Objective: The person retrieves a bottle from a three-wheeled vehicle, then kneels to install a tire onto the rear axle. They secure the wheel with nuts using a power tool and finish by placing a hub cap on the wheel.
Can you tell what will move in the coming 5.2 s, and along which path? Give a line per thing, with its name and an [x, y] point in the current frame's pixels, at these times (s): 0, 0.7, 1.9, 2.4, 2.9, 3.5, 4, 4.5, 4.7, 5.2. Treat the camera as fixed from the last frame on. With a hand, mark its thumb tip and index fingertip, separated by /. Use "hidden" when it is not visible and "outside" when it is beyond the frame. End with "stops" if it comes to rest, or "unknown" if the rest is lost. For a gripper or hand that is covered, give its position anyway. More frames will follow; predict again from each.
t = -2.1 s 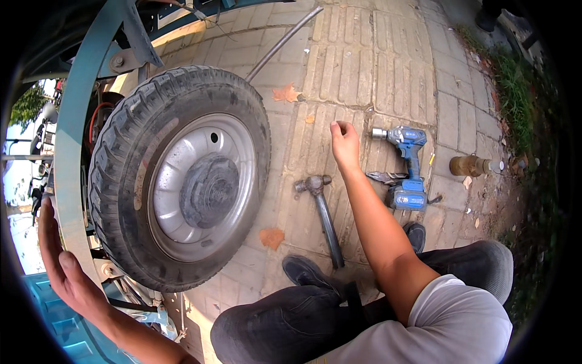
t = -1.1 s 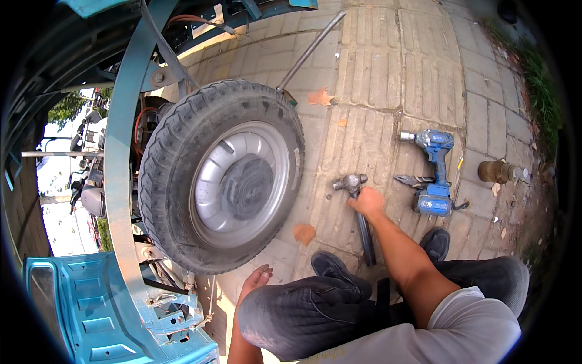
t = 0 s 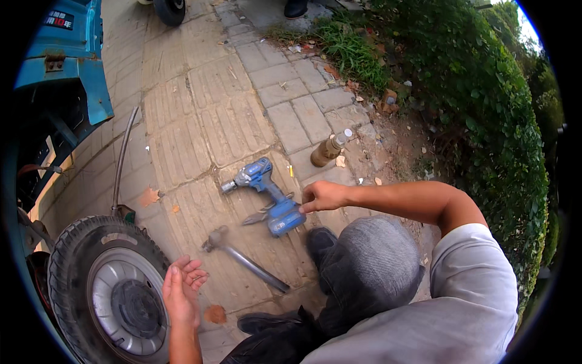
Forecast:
brownish plastic bottle: [328, 150] [291, 162] [202, 295] stops
blue cordless impact wrench: [270, 193] [270, 193] [270, 193] [275, 195] [295, 178] [372, 154] stops
silver socket: [228, 187] [228, 187] [228, 187] [229, 184] [255, 159] [255, 159] [258, 180] [262, 237] hidden hidden
left hand: [173, 265]/[188, 258] [215, 285]/[211, 273] [219, 301]/[195, 293] unknown
right hand: [302, 210]/[309, 202] [291, 177]/[294, 156] [250, 277]/[239, 263] [280, 208]/[295, 195] [293, 181]/[303, 168] [333, 182]/[337, 168] [271, 197]/[263, 188] [270, 215]/[271, 197] [209, 286]/[198, 249] [372, 44]/[376, 60]

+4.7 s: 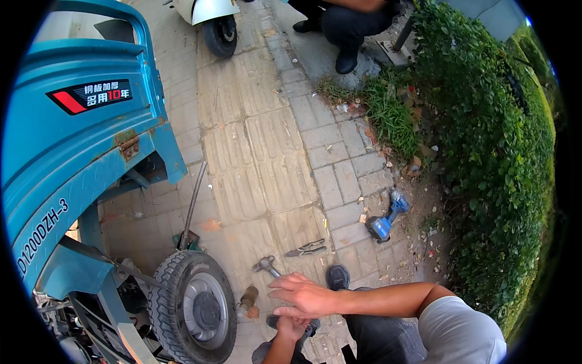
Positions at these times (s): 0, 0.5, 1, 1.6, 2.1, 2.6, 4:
left hand: [287, 305]/[298, 300] [253, 284]/[270, 293] [241, 160]/[252, 164] [230, 48]/[238, 51] [204, 29]/[206, 33] [224, 12]/[221, 17] outside
right hand: [283, 312]/[277, 294] [396, 176]/[398, 180] [306, 55]/[314, 63] [250, 9]/[252, 14] outside outside [266, 8]/[272, 8]

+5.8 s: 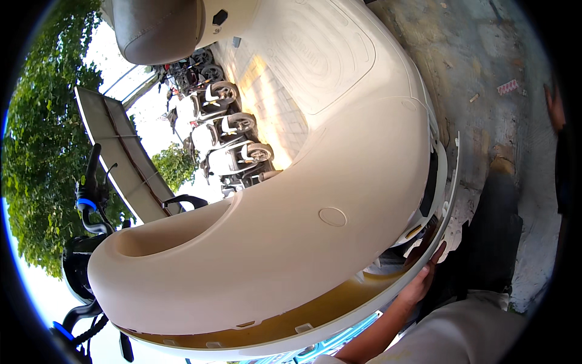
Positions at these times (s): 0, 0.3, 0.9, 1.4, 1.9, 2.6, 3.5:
white scooter front panel: [291, 332] [338, 323] [376, 256] [367, 269] [316, 235] [243, 133] [254, 136]
left hand: [425, 267]/[427, 235] [418, 265]/[420, 233] [403, 245]/[410, 227] [405, 241]/[403, 217] [417, 227]/[392, 201] [425, 190]/[409, 169] [423, 201]/[402, 179]

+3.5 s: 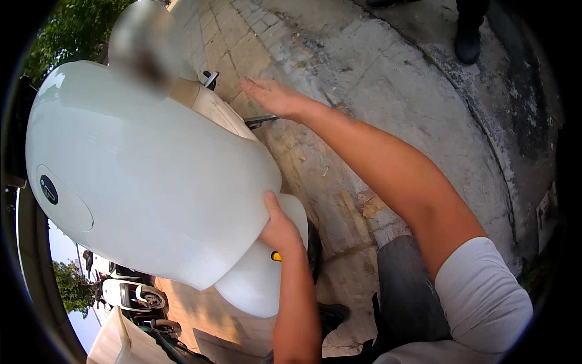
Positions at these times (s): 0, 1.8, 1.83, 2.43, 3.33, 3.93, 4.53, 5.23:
white scooter front panel: [150, 177] [176, 219] [177, 212] [176, 185] [176, 185] [169, 214] [169, 233] [165, 238]
left hand: [264, 195]/[249, 197] [275, 213]/[269, 217] [274, 209]/[268, 212] [293, 192]/[289, 188] [364, 259]/[361, 247] outside/[314, 353] outside/[312, 361] outside/[313, 363]
right hand: [243, 86]/[247, 91] [415, 110]/[415, 87] [414, 108]/[415, 86] [313, 153]/[317, 149] [294, 194]/[299, 179] [277, 177]/[279, 160] [253, 192]/[253, 158] [267, 181]/[252, 146]

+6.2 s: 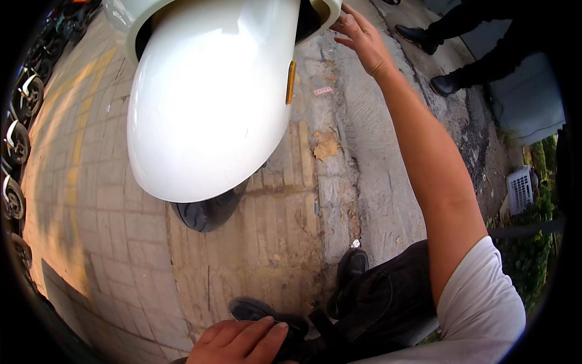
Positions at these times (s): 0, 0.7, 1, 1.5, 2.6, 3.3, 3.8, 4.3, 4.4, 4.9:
white scooter front panel: [127, 14] outside outside outside hidden hidden hidden hidden hidden hidden
left hand: outside/[278, 325] [274, 361]/[267, 325] outside/[262, 333] [278, 348]/[269, 305] unknown
right hand: [351, 16]/[347, 6] [332, 12]/[299, 18] outside outside [494, 235]/[491, 233] unknown

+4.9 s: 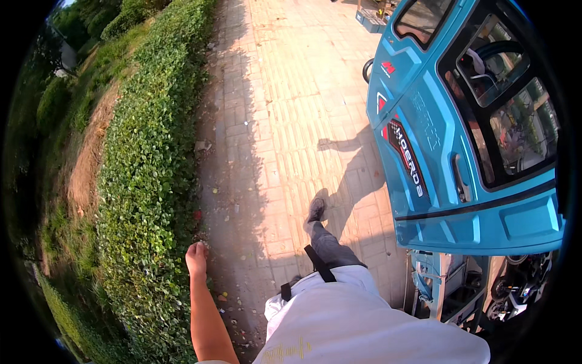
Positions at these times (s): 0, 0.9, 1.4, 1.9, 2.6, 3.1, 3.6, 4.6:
left hand: [203, 245]/[208, 248] [238, 26]/[239, 29] [292, 50]/[288, 55] outside [368, 12]/[365, 13] [419, 3]/[418, 5] [415, 14]/[413, 15] [418, 2]/[419, 4]
right hand: [389, 303]/[388, 307] [366, 159]/[367, 167] outside/[371, 2] [388, 69]/[386, 72] [439, 25]/[438, 28] [425, 45]/[425, 46] [457, 24]/[456, 26] [449, 18]/[449, 19]

